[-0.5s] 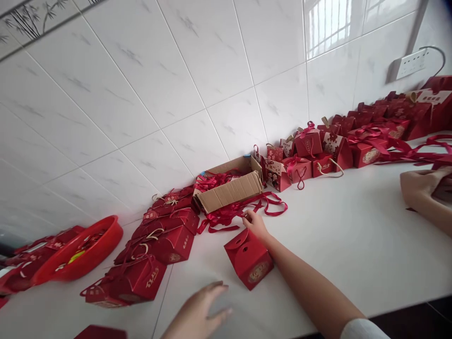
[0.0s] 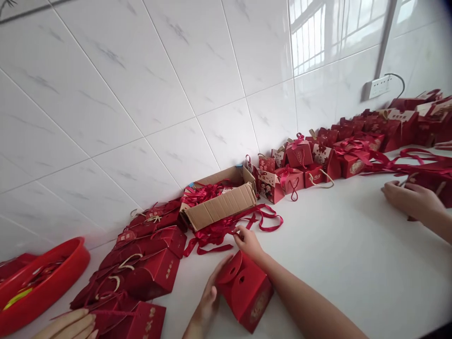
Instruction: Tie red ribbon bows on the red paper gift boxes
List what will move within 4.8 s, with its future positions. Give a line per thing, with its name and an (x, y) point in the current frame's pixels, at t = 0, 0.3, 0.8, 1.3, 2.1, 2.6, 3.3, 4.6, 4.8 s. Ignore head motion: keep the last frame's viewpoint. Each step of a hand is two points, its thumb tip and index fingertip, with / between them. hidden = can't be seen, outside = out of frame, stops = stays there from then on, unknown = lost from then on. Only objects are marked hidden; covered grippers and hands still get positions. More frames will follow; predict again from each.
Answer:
small red paper gift box: (245, 290) (243, 286) (222, 258) (202, 252) (202, 252) (202, 252) (202, 252) (219, 263) (219, 264)
red satin ribbon: (237, 232) (238, 231) (240, 210) (229, 223) (214, 261) (211, 283) (216, 274) (250, 278) (250, 278)
left hand: (215, 286)/(233, 265) (228, 299)/(237, 263) (216, 266)/(207, 248) (193, 250)/(196, 239) (202, 262)/(208, 261) (210, 258)/(214, 265) (210, 252)/(212, 268) (216, 247)/(223, 246) (216, 245)/(221, 250)
right hand: (236, 238)/(233, 236) (236, 238)/(237, 233) (243, 202)/(242, 196) (224, 211)/(242, 223) (223, 264)/(239, 272) (214, 274)/(214, 262) (207, 261)/(217, 257) (230, 242)/(238, 245) (230, 243)/(237, 246)

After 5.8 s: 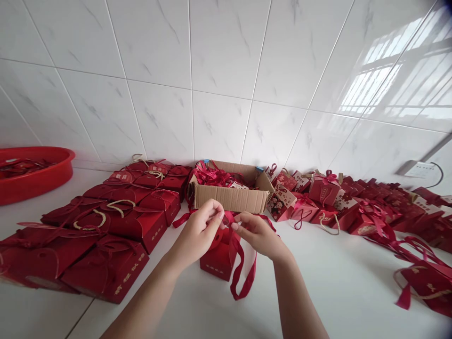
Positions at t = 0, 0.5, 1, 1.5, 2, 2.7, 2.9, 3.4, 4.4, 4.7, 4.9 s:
small red paper gift box: (219, 254) (222, 253) (225, 252) (224, 253) (225, 252) (228, 251) (224, 251) (223, 250) (219, 252) (219, 261) (217, 262)
red satin ribbon: (240, 259) (252, 231) (241, 231) (233, 229) (226, 229) (216, 224) (212, 225) (210, 233) (228, 236) (229, 240) (228, 244)
left hand: (224, 213)/(223, 220) (213, 242)/(210, 243) (211, 230)/(215, 222) (211, 229)/(214, 221) (217, 229)/(217, 234) (179, 190)/(180, 193) (172, 192)/(177, 192) (151, 190)/(150, 189) (156, 190)/(154, 190) (177, 199)/(170, 191) (183, 202)/(175, 201)
right hand: (232, 224)/(233, 232) (276, 214)/(270, 224) (225, 226)/(230, 241) (228, 228)/(232, 244) (225, 230)/(229, 244) (246, 246)/(250, 250) (241, 250)/(247, 252) (251, 245)/(245, 235) (276, 206)/(263, 209) (262, 232)/(259, 206) (256, 233)/(256, 208)

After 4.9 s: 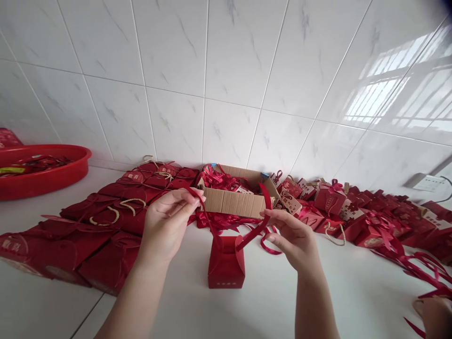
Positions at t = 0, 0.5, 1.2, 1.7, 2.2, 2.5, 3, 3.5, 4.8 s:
small red paper gift box: (226, 263) (228, 272) (229, 272) (230, 272) (230, 273) (231, 273) (239, 282) (240, 282) (240, 285)
red satin ribbon: (240, 245) (244, 253) (244, 255) (245, 256) (245, 256) (245, 256) (254, 265) (256, 264) (240, 244)
left hand: (200, 202)/(193, 201) (209, 221)/(213, 198) (214, 231)/(224, 201) (212, 232)/(224, 202) (211, 232)/(223, 201) (213, 233)/(224, 201) (217, 236)/(226, 201) (217, 235)/(226, 200) (242, 236)/(237, 207)
right hand: (266, 236)/(266, 212) (275, 236)/(278, 209) (306, 248)/(297, 208) (296, 226)/(303, 216) (292, 225)/(301, 217) (295, 223)/(326, 200) (299, 230)/(311, 220) (300, 231)/(315, 223) (250, 245)/(246, 219)

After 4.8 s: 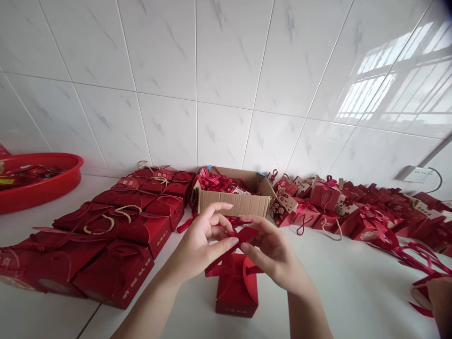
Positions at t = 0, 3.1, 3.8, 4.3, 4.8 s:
small red paper gift box: (237, 286) (232, 271) (233, 270) (234, 270) (230, 270)
red satin ribbon: (235, 245) (238, 262) (237, 258) (236, 262) (235, 258)
left hand: (237, 237)/(231, 209) (225, 262)/(214, 261) (212, 257)/(207, 258) (222, 261)/(209, 260) (222, 248)/(207, 251)
right hand: (245, 246)/(241, 220) (252, 259)/(254, 255) (262, 266)/(263, 267) (256, 274)/(259, 270) (251, 262)/(264, 266)

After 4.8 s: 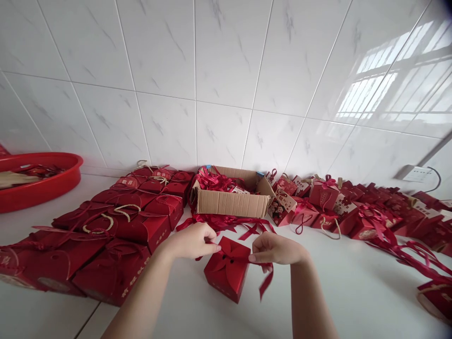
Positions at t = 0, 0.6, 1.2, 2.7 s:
small red paper gift box: (228, 268) (232, 254) (236, 255) (225, 248)
red satin ribbon: (233, 257) (234, 231) (235, 223) (229, 224)
left hand: (220, 246)/(205, 250) (228, 218)/(235, 221) (230, 218)/(239, 216) (232, 217)/(229, 220)
right hand: (249, 260)/(262, 265) (253, 228)/(251, 235) (242, 218)/(239, 220) (237, 224)/(235, 224)

